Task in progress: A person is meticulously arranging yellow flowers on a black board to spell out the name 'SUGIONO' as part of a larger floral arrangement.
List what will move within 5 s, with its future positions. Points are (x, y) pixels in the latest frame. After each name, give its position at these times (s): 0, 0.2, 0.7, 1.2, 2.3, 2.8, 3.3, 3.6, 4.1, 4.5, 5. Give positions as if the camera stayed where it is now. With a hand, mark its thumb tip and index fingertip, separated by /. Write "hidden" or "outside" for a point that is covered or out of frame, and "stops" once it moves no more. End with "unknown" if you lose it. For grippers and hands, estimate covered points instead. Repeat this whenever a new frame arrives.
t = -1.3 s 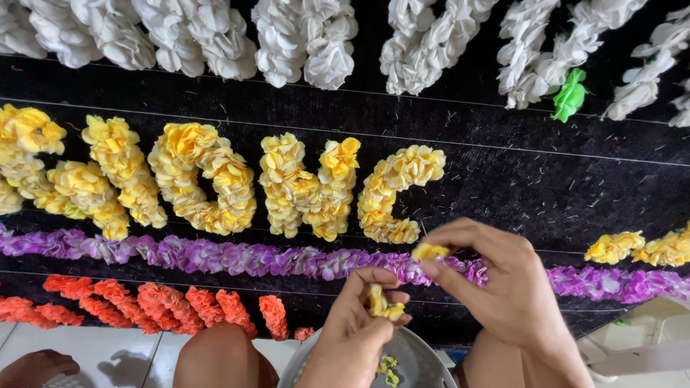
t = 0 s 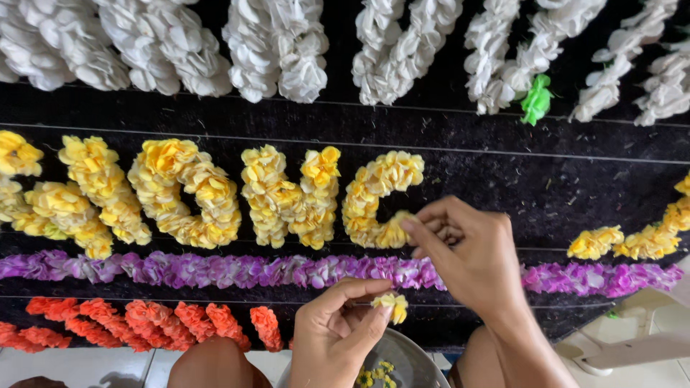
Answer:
yellow flower: (391, 307) (395, 301) (406, 221) (411, 217) (411, 217) hidden hidden hidden hidden hidden hidden
yellow flower: hidden hidden hidden hidden (436, 248) (412, 216) hidden hidden hidden hidden hidden
small cluster of yellow flowers: (593, 242) (593, 242) (593, 242) (597, 245) (386, 286) (383, 286) (377, 296) (389, 288) (429, 207) (426, 193) (426, 193)
left hand: (392, 310)/(392, 287) (394, 307)/(387, 285) (387, 288)/(401, 239) (358, 267)/(359, 231) (402, 295)/(403, 278) (392, 290)/(389, 275) (382, 308)/(385, 283) (398, 294)/(408, 278) (403, 271)/(415, 221) (414, 280)/(425, 236) (440, 308)/(451, 272)
right hand: (404, 234)/(414, 239) (392, 294)/(408, 285) (411, 229)/(413, 228) (583, 255)/(600, 236) (428, 265)/(427, 248) (407, 238)/(422, 243) (427, 223)/(418, 218) (416, 215)/(437, 222) (435, 215)/(429, 207) (461, 224)/(484, 229) outside

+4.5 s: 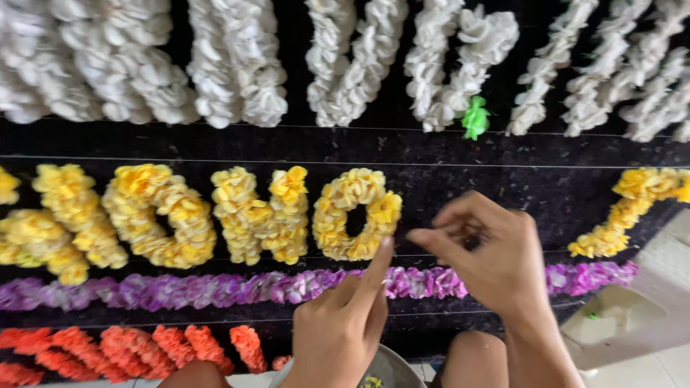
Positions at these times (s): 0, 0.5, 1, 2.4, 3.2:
bunch of yellow flowers: (650, 184) (651, 179) (374, 298) (323, 306) hidden
left hand: (379, 292)/(385, 249) (405, 317)/(412, 281) (385, 310)/(381, 293) (354, 299)/(351, 295) (375, 282)/(373, 223)
right hand: (419, 236)/(440, 239) (621, 191)/(655, 190) (381, 330)/(388, 330) (364, 196)/(377, 203) (377, 214)/(375, 208)

